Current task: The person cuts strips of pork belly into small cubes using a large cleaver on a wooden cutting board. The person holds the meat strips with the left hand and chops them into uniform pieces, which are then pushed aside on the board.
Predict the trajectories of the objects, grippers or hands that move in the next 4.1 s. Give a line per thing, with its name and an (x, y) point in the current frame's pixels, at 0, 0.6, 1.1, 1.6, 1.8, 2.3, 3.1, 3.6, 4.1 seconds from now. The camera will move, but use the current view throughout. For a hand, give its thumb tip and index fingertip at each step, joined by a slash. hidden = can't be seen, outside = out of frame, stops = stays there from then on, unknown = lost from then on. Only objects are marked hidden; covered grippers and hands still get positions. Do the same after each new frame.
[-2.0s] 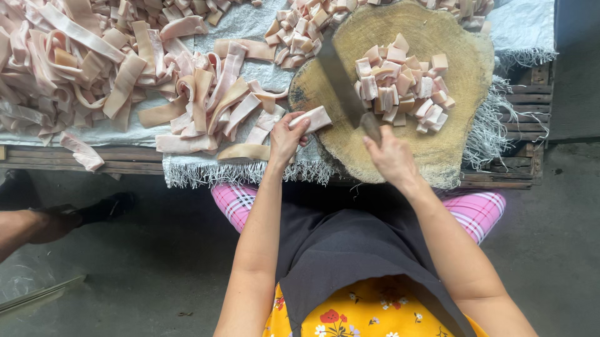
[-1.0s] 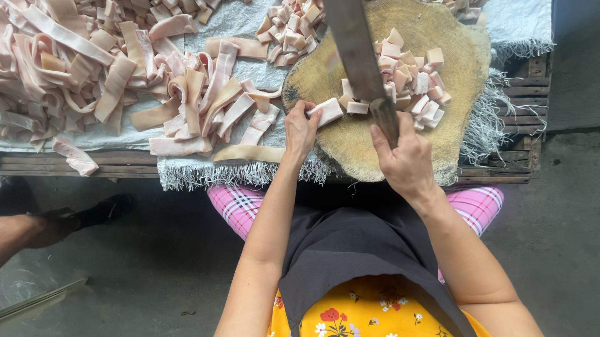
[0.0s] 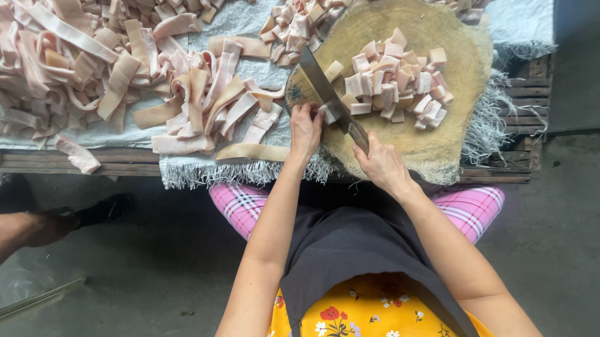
large cleaver: (328, 94) (489, 69) (453, 58) outside outside (483, 28) (473, 35) (464, 45) (414, 81)
short pale pork strip: (325, 112) (342, 93) hidden hidden hidden hidden hidden hidden hidden
heap of pork cubes: (396, 81) (396, 81) (418, 39) outside outside hidden hidden hidden hidden
left hand: (321, 112)/(316, 106) (347, 99)/(334, 89) (419, 104)/(409, 60) outside outside (410, 111)/(429, 93) (366, 27)/(378, 5) (286, 62)/(285, 57) (260, 103)/(264, 83)
right hand: (355, 145)/(369, 140) (469, 140)/(477, 140) (428, 121)/(441, 124) (414, 26)/(418, 30) (440, 8)/(443, 8) (464, 93)/(475, 93) (457, 95)/(467, 98) (450, 103)/(461, 106) (415, 135)/(427, 134)

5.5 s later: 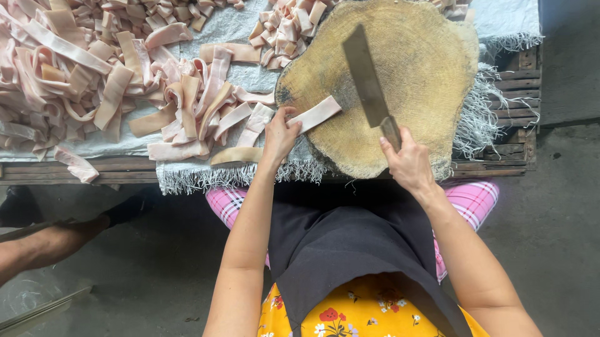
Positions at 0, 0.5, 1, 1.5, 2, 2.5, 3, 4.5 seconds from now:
large cleaver: (368, 84) (323, 92) (349, 56) (356, 57) (346, 70) (338, 89) (325, 93) (380, 94)
curved tan pork strip: (237, 154) (237, 154) (237, 154) (237, 154) (237, 154) (237, 154) (237, 154) (316, 104)
left hand: (299, 124)/(292, 112) (292, 125)/(289, 120) (297, 119)/(296, 116) (301, 113)/(300, 109) (303, 114)/(304, 107) (310, 112)/(309, 109) (310, 108)/(308, 105) (313, 106)/(310, 120)
right hand: (381, 137)/(392, 129) (350, 143)/(362, 138) (364, 128)/(373, 118) (373, 129)/(383, 120) (369, 135)/(380, 124) (363, 141)/(373, 134) (353, 151)/(362, 150) (391, 151)/(405, 139)

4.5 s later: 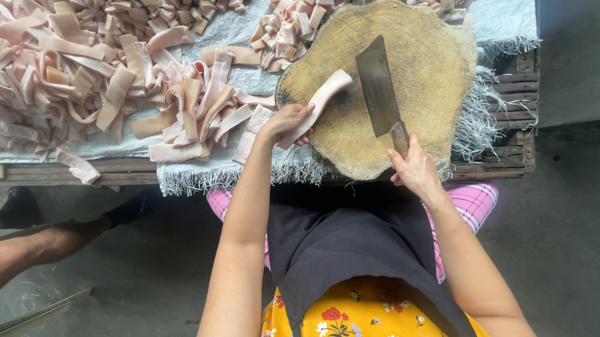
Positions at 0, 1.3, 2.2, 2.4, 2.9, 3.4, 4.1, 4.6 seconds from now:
large cleaver: (380, 94) (349, 54) (349, 67) (371, 54) (357, 83) (342, 79) (334, 93) (331, 75)
curved tan pork strip: (317, 103) (318, 104) (319, 109) (323, 109) (318, 114) (329, 109) (323, 115) (329, 110)
left hand: (314, 106)/(310, 120) (307, 111)/(299, 110) (315, 113)/(306, 109) (315, 115)/(311, 107) (313, 120)/(310, 108) (310, 119)/(303, 108) (312, 116)/(305, 113) (320, 114)/(314, 111)
right hand: (391, 150)/(405, 139) (361, 125)/(371, 123) (371, 131)/(379, 130) (371, 130)/(380, 125) (375, 134)/(385, 134) (364, 137)/(376, 135) (356, 144)/(369, 142) (356, 141)/(369, 134)

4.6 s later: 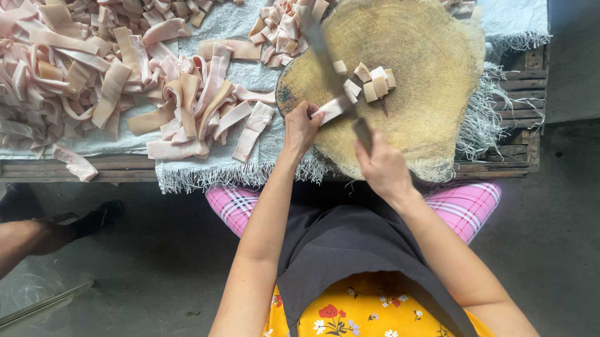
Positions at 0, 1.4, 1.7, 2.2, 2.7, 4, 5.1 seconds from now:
large cleaver: (333, 75) (321, 107) (355, 97) (376, 93) (373, 91) (347, 69) (394, 53)
wide whitish pork strip: (253, 131) (253, 131) (250, 130) (249, 134) (322, 114) stops
small heap of pork cubes: (372, 82) (372, 82) (363, 89) (381, 92) stops
left hand: (321, 113)/(314, 110) (244, 151)/(229, 141) (251, 153)/(234, 146) (250, 132)/(253, 132) (303, 118)/(302, 115) (302, 122)/(298, 120) (309, 119)/(305, 119)
right hand: (358, 144)/(371, 136) (352, 161)/(362, 154) (378, 150)/(389, 149) (389, 148)/(405, 147) (386, 146)/(398, 141) (362, 138)/(375, 133) (393, 128)/(404, 123)

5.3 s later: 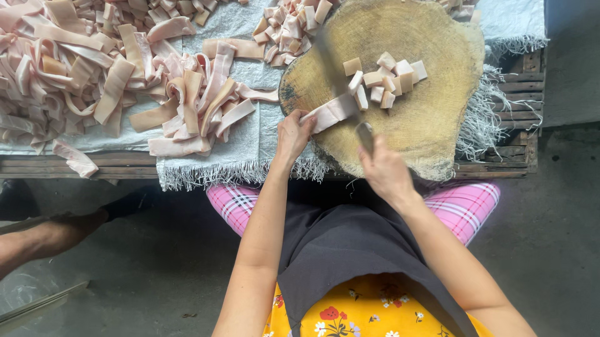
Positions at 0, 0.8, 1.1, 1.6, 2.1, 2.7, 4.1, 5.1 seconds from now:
large cleaver: (339, 84) (341, 98) (375, 59) (351, 95) (336, 100) (327, 101) (334, 100) (350, 134)
wide whitish pork strip: (328, 114) (321, 118) (330, 116) (325, 121) (328, 121) (326, 119) (331, 121) (341, 126)
left hand: (313, 117)/(309, 116) (309, 118)/(308, 117) (315, 119)/(316, 111) (315, 117)/(310, 114) (316, 116)/(312, 113) (317, 117)/(312, 112) (334, 127)/(327, 115) (338, 139)/(331, 121)
right hand: (360, 146)/(372, 141) (367, 154)/(379, 152) (393, 137)/(402, 135) (374, 150)/(383, 149) (361, 157)/(374, 152) (351, 156)/(367, 146) (361, 151)/(372, 152) (376, 187)/(388, 180)

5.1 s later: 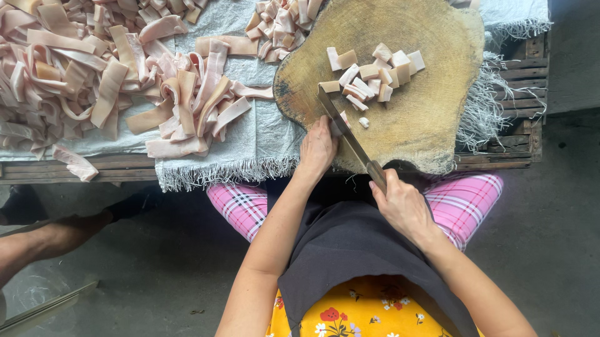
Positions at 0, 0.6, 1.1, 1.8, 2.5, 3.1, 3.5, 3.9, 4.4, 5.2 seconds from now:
large cleaver: (345, 131) (322, 69) (427, 61) (364, 100) (360, 88) (341, 97) (332, 99) (346, 62) (341, 71) (319, 112)
narrow pink pork strip: (232, 113) (232, 113) (232, 113) (228, 121) (324, 108) (314, 111) (316, 109) (313, 113) (311, 115) hidden
left hand: (334, 136)/(327, 118) (341, 135)/(331, 121) (346, 87)/(342, 56) (227, 126)/(221, 118) (308, 119)/(305, 110) (293, 118)/(292, 115) (301, 116)/(297, 114) (305, 115)/(303, 112) (306, 115)/(304, 112) (251, 111)/(245, 103)
right hand: (373, 184)/(385, 177) (350, 117)/(356, 117) (418, 138)/(420, 143) (384, 149)/(396, 147) (380, 139)/(394, 137) (367, 147)/(376, 141) (359, 153)/(372, 148) (370, 147)/(380, 144) (370, 151)/(380, 142) (354, 169)/(365, 169)

